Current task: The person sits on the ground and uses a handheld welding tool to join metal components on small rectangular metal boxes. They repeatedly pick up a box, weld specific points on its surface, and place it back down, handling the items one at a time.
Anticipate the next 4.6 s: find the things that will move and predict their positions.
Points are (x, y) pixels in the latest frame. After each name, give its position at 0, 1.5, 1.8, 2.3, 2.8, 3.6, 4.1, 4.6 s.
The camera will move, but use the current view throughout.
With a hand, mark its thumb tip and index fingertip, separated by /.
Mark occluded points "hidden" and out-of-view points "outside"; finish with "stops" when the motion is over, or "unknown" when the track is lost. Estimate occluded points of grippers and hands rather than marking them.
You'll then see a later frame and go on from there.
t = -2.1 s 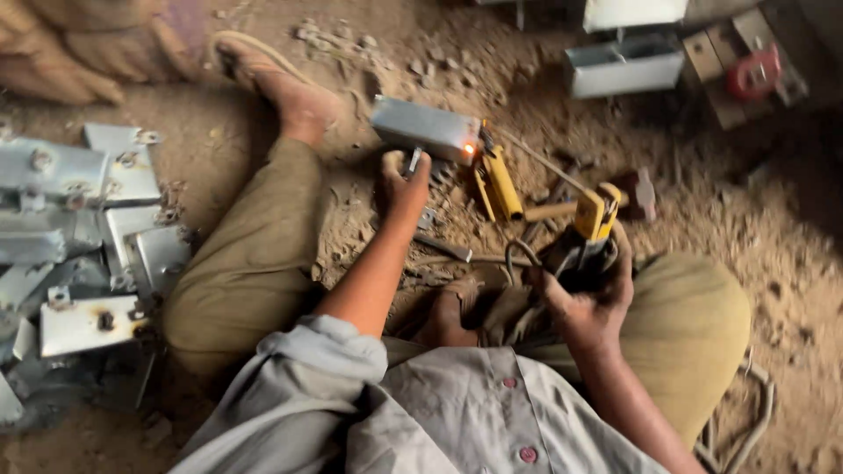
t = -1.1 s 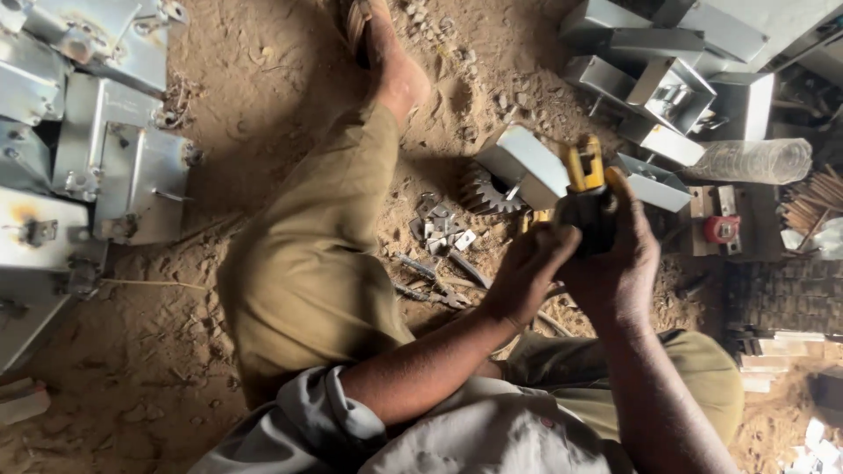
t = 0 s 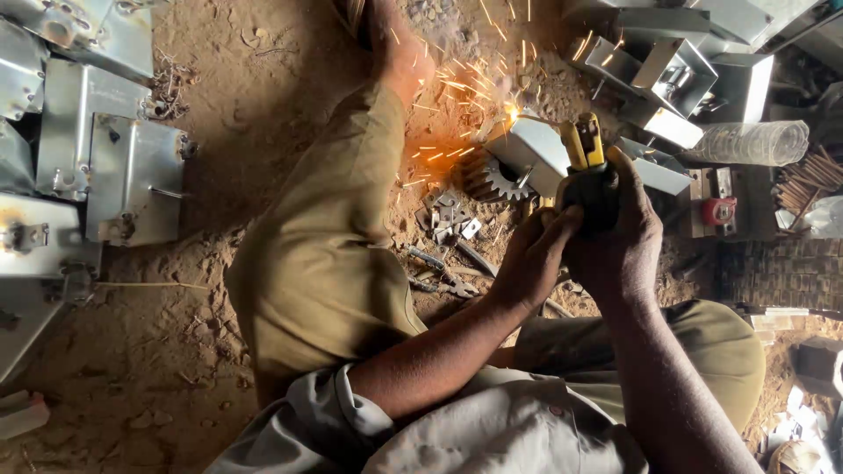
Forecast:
yellow and black welding electrode holder: (589, 169) (595, 171) (596, 172) (600, 176) (601, 181) (598, 177) (601, 178) (612, 206)
left hand: (573, 209)/(568, 237) (585, 220)/(568, 256) (587, 223)/(591, 227) (590, 222)/(574, 255) (594, 240)/(592, 237) (585, 218)/(567, 249) (589, 223)/(570, 247) (538, 204)/(526, 209)
right hand: (569, 204)/(600, 162) (568, 216)/(620, 156) (568, 217)/(618, 159) (581, 213)/(619, 165) (576, 218)/(606, 189) (565, 213)/(623, 164) (570, 215)/(628, 171) (617, 200)/(594, 205)

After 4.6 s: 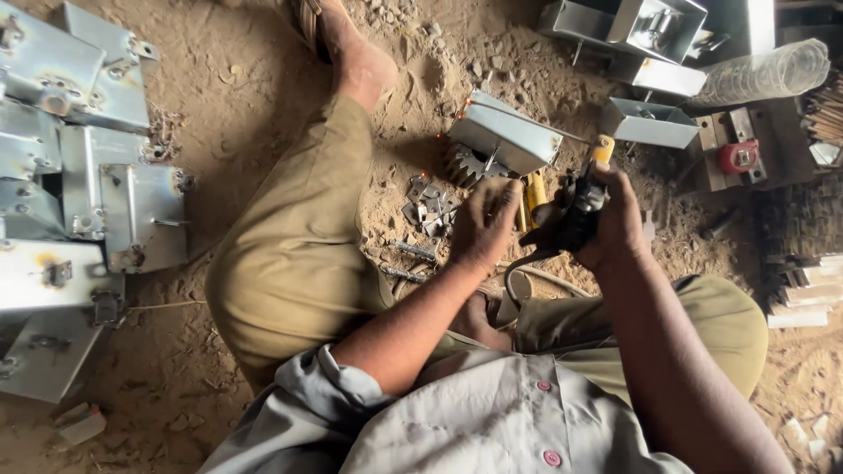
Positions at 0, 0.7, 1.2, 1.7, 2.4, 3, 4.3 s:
yellow and black welding electrode holder: (593, 178) (537, 166) (690, 177) (734, 138) (669, 157) (624, 165) (630, 191)
rectangular metal box with pin: (504, 133) (513, 122) (546, 120) (576, 117) (515, 134) (503, 123) (507, 125)
left hand: (513, 189)/(512, 194) (482, 158)/(490, 145) (527, 126)/(503, 136) (533, 125)/(513, 128) (495, 112)/(477, 131) (488, 135)/(480, 129) (479, 122)/(473, 121)
right hand: (596, 171)/(575, 180) (536, 209)/(565, 158) (708, 173)/(670, 168) (690, 187)/(720, 159) (635, 183)/(651, 161) (589, 186)/(610, 173) (589, 216)/(652, 188)

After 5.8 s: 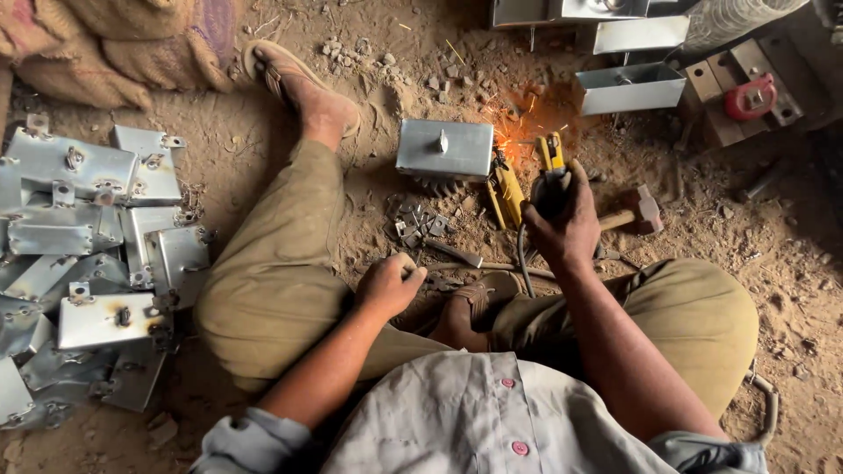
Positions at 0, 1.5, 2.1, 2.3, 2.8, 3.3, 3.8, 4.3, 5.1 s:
yellow and black welding electrode holder: (555, 171) (543, 185) (532, 185) (532, 185) (539, 186) (540, 185) (478, 222) (454, 219) (449, 213)
left hand: (425, 271)/(413, 272) (432, 278)/(421, 274) (439, 281)/(422, 278) (439, 281)/(423, 278) (441, 279)/(426, 274) (442, 277)/(427, 277) (453, 226)/(473, 234) (441, 239)/(474, 226) (440, 229)/(476, 233)
right hand: (529, 211)/(578, 164) (512, 223)/(557, 169) (502, 224)/(546, 171) (503, 226)/(545, 173) (509, 227)/(550, 175) (512, 227)/(549, 177) (457, 254)/(484, 198) (443, 248)/(441, 204) (452, 252)/(438, 195)

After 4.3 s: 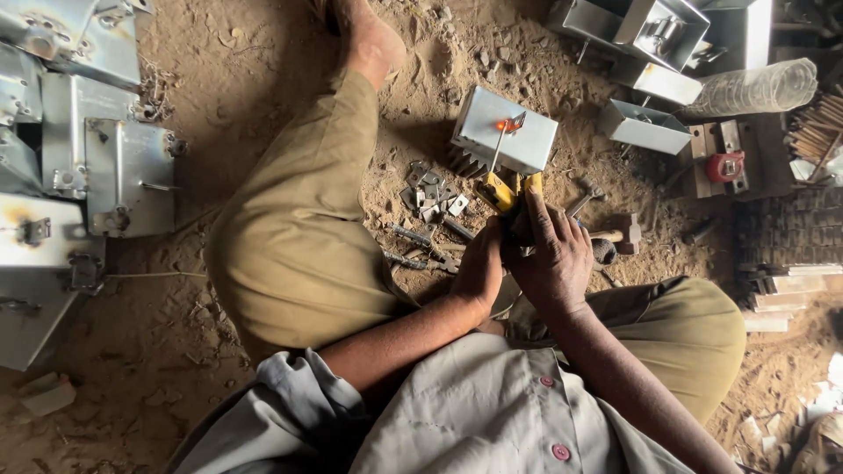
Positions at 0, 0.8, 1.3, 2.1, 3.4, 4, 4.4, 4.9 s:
yellow and black welding electrode holder: (520, 205) (512, 198) (513, 200) (512, 199) hidden (601, 204) (604, 202) (594, 200)
left hand: (493, 221)/(517, 218) (489, 211)/(517, 226) (498, 223)/(520, 217) (492, 211)/(519, 235) (444, 239)/(453, 245) (461, 282)/(457, 287) (462, 293)/(455, 300) (457, 296)/(451, 302)

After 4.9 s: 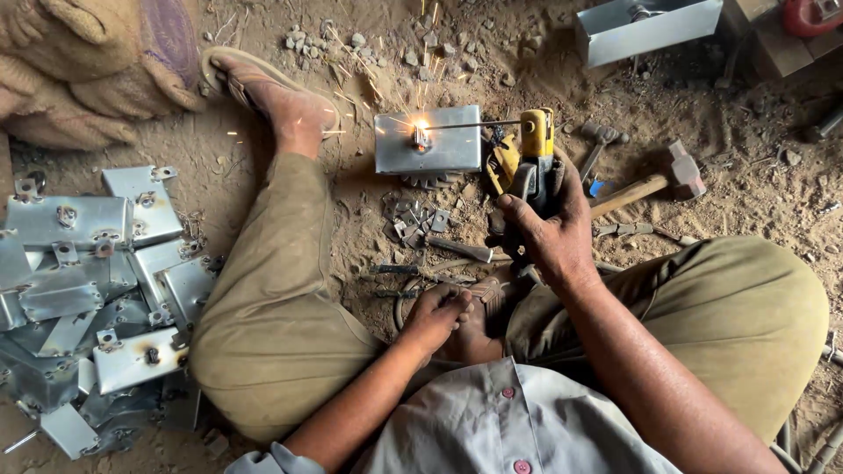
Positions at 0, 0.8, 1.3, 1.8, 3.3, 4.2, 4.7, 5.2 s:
yellow and black welding electrode holder: (536, 155) (535, 160) (537, 160) (535, 163) (504, 197) (609, 168) (634, 173) (625, 179)
left hand: (469, 296)/(470, 302) (465, 297)/(466, 300) (464, 297)/(467, 301) (464, 297)/(465, 304) (466, 298)/(467, 304) (434, 224)/(427, 216) (432, 220)/(430, 214) (436, 227)/(434, 219)
right hand: (505, 200)/(544, 146) (506, 201)/(539, 152) (509, 202)/(540, 154) (507, 203)/(542, 157) (480, 248)/(524, 173) (551, 216)/(621, 161) (581, 213)/(647, 165) (580, 216)/(635, 170)

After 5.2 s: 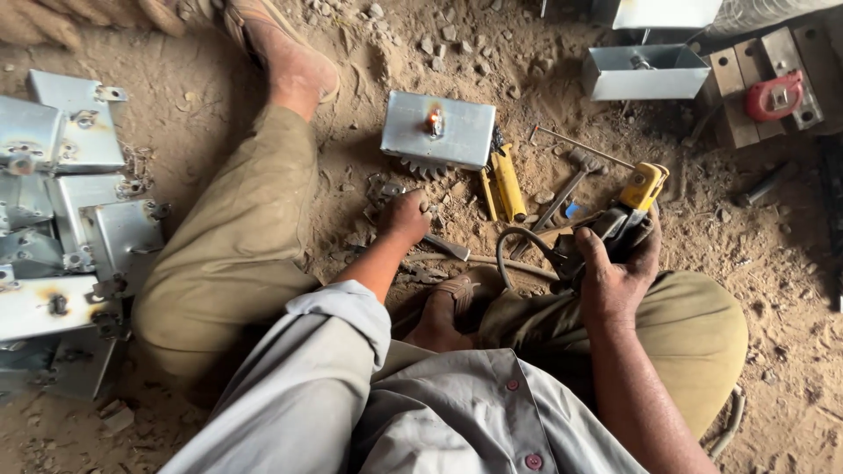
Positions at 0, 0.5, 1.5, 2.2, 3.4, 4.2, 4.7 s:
yellow and black welding electrode holder: (631, 208) (635, 211) (650, 211) (651, 206) (635, 211) (588, 222) (558, 221)
small metal tab: hidden (408, 204) (428, 193) (448, 188) (460, 164) (468, 158) (470, 157)
left hand: (423, 218)/(422, 209) (405, 205)/(407, 194) (431, 194)/(432, 196) (446, 198)/(443, 178) (455, 172)/(451, 171) (466, 168)/(462, 169) (465, 165)/(446, 166)
right hand: (583, 234)/(639, 201) (592, 234)/(636, 203) (611, 229)/(645, 209) (611, 227)/(650, 206) (592, 232)/(633, 205) (542, 256)/(601, 212) (519, 259)/(574, 207)

